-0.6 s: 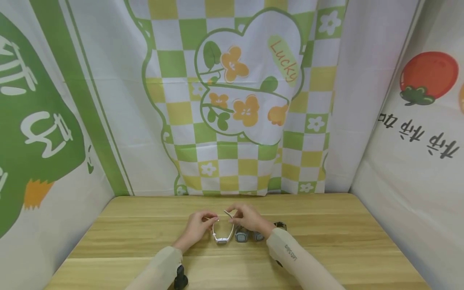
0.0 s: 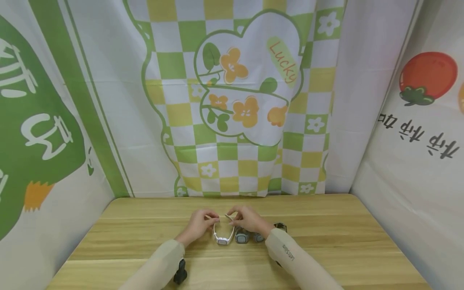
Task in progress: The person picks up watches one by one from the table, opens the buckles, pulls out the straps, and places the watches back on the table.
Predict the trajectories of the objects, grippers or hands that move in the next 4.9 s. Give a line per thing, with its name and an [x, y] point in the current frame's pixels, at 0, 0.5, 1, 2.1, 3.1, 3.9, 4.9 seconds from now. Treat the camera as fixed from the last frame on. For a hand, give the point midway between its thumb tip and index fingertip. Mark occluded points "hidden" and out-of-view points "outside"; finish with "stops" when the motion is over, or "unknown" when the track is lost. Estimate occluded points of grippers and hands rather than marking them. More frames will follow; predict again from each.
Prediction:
left hand: [213, 217] [212, 219] [211, 218] [231, 216] [235, 224] [235, 223] [237, 217]
right hand: [223, 218] [223, 218] [223, 218] [239, 219] [241, 223] [240, 222] [242, 217]

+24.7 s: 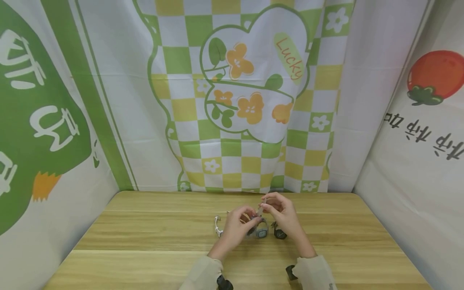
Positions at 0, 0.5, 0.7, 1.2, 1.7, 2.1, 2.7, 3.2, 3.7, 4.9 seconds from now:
left hand: [253, 214] [253, 213] [252, 214] [252, 214] [252, 213] [252, 212] [251, 211] [251, 213] [250, 212] [243, 203]
right hand: [256, 200] [256, 200] [256, 200] [256, 199] [254, 200] [254, 201] [253, 202] [252, 202] [251, 202] [247, 210]

